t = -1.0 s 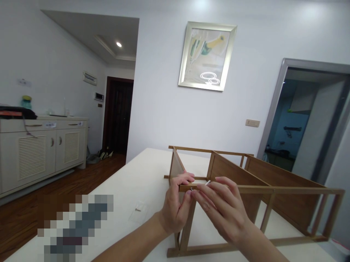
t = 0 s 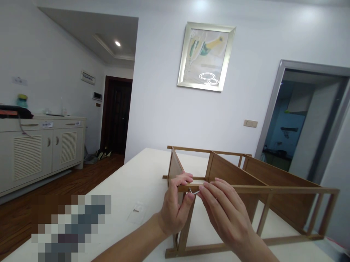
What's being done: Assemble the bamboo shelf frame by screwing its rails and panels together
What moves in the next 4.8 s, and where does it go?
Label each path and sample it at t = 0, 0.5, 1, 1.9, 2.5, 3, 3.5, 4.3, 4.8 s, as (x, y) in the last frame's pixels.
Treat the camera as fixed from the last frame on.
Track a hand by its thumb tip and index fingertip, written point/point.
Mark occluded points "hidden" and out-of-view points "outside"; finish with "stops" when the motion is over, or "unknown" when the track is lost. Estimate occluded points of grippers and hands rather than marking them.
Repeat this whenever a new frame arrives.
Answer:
bamboo shelf frame: (234, 186) (236, 188) (236, 187) (231, 194) (230, 191) (229, 191) (226, 186) stops
small metal hex key: (196, 192) (196, 194) (193, 193) (190, 251) (186, 247) (181, 249) (181, 242) (182, 237) (181, 236)
left hand: (190, 194)/(189, 185) (188, 193)/(189, 184) (188, 194)/(189, 184) (176, 251)/(170, 244) (172, 248)/(168, 242) (176, 238)/(172, 232) (182, 250)/(172, 226) (183, 244)/(174, 230) (183, 243)/(174, 230)
right hand: (207, 200)/(200, 189) (202, 200)/(199, 193) (205, 198)/(196, 192) (198, 253)/(191, 254) (195, 251)/(187, 252) (194, 253)/(182, 250) (196, 243)/(185, 241) (195, 242)/(182, 237) (195, 241)/(181, 235)

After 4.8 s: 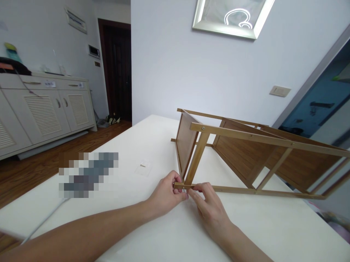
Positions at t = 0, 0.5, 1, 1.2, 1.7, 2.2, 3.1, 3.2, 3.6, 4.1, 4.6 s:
bamboo shelf frame: (240, 153) (241, 152) (241, 152) (243, 153) (246, 152) (240, 149) (225, 150) (226, 149) (221, 152) (218, 150) (220, 148)
small metal hex key: (186, 190) (187, 192) (188, 192) (188, 192) (184, 191) (213, 177) (224, 186) (227, 187) (225, 191) (225, 192) (220, 194)
left hand: (187, 194)/(179, 184) (186, 193)/(180, 184) (184, 192)/(180, 183) (185, 190)/(180, 183) (180, 182)/(179, 183) (167, 173)/(171, 176) (158, 178)/(161, 181) (171, 188)/(175, 188) (213, 192)/(209, 187) (208, 184)/(209, 188) (208, 183)/(211, 186)
right hand: (199, 195)/(186, 189) (193, 193)/(190, 191) (194, 193)/(190, 193) (193, 193)/(190, 194) (193, 195)/(186, 196) (219, 182)/(214, 182) (224, 186)/(221, 188) (224, 186)/(221, 189) (229, 191)/(225, 196) (232, 196)/(225, 196) (233, 199)/(223, 197)

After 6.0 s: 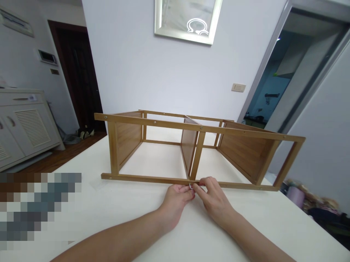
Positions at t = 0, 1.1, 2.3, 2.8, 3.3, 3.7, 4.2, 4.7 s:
right hand: (203, 189)/(192, 187) (201, 189)/(189, 185) (204, 187)/(189, 183) (200, 187)/(190, 186) (194, 184)/(195, 181) (193, 184)/(195, 179) (199, 186)/(191, 180) (199, 186)/(198, 191)

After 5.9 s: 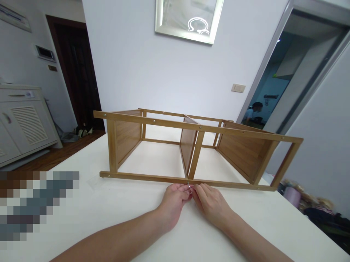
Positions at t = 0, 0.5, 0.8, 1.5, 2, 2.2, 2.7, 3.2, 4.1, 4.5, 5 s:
bamboo shelf frame: (188, 145) (189, 145) (189, 145) (191, 148) (200, 149) (200, 148) (194, 149) stops
small metal hex key: (191, 188) (190, 191) (192, 182) (191, 188) (202, 182) (212, 167) (207, 142) (210, 145) stops
left hand: (193, 195)/(190, 188) (193, 193)/(192, 191) (192, 192)/(194, 188) (191, 190)/(191, 194) (200, 159)/(197, 163) (201, 148)/(207, 142) (202, 149)/(198, 152) (202, 149)/(199, 151) (204, 152)/(200, 151) stops
right hand: (196, 191)/(196, 198) (197, 195)/(191, 196) (199, 185)/(193, 185) (194, 186)/(192, 194) (210, 189)/(203, 186) (222, 173)/(214, 165) (214, 150)/(204, 145) (217, 152)/(208, 148) (218, 153)/(209, 148) (218, 153)/(209, 148) (218, 153)/(206, 151)

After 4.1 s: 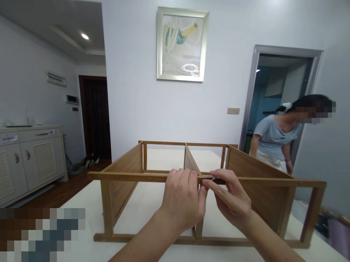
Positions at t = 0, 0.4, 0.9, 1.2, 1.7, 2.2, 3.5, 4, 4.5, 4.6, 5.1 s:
bamboo shelf frame: (192, 180) (193, 180) (193, 180) (192, 180) (193, 180) (193, 181) (190, 182) (183, 177) (183, 171) (182, 170) (178, 169)
small metal hex key: (207, 177) (206, 177) (206, 177) (206, 178) (208, 176) (207, 180) (206, 187) (220, 186) (232, 185) (234, 185) (211, 179)
left hand: (203, 185)/(200, 183) (203, 185)/(200, 184) (202, 185)/(200, 182) (202, 184)/(200, 182) (200, 184)/(200, 184) (202, 183)/(200, 183) (195, 179)/(195, 177) (181, 171)/(181, 170) (175, 164)/(176, 164) (173, 163)/(175, 162) (126, 195)/(121, 194)
right hand: (215, 185)/(204, 182) (215, 185)/(204, 182) (215, 185)/(202, 185) (217, 186)/(203, 183) (213, 182)/(205, 191) (215, 181)/(208, 176) (217, 188)/(210, 186) unknown

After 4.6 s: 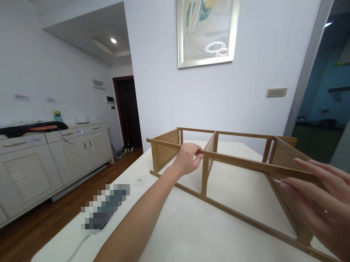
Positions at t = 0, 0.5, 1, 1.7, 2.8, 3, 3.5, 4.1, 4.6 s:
bamboo shelf frame: (210, 161) (206, 159) (211, 161) (200, 161) stops
small metal hex key: (278, 181) (246, 172) (239, 175) (298, 256) (299, 260) (302, 260) outside outside outside
left hand: (201, 154)/(202, 153) (158, 179)/(154, 178) (183, 200)/(178, 201) (266, 233)/(270, 240) (292, 257)/(279, 246) (293, 257)/(280, 246) (294, 256)/(280, 248) (291, 252)/(281, 248) (271, 239)/(278, 249)
right hand: (279, 185)/(278, 181) (253, 171)/(250, 173) (246, 175)/(243, 178) outside outside/(302, 261) outside/(298, 259) outside/(317, 261) outside outside

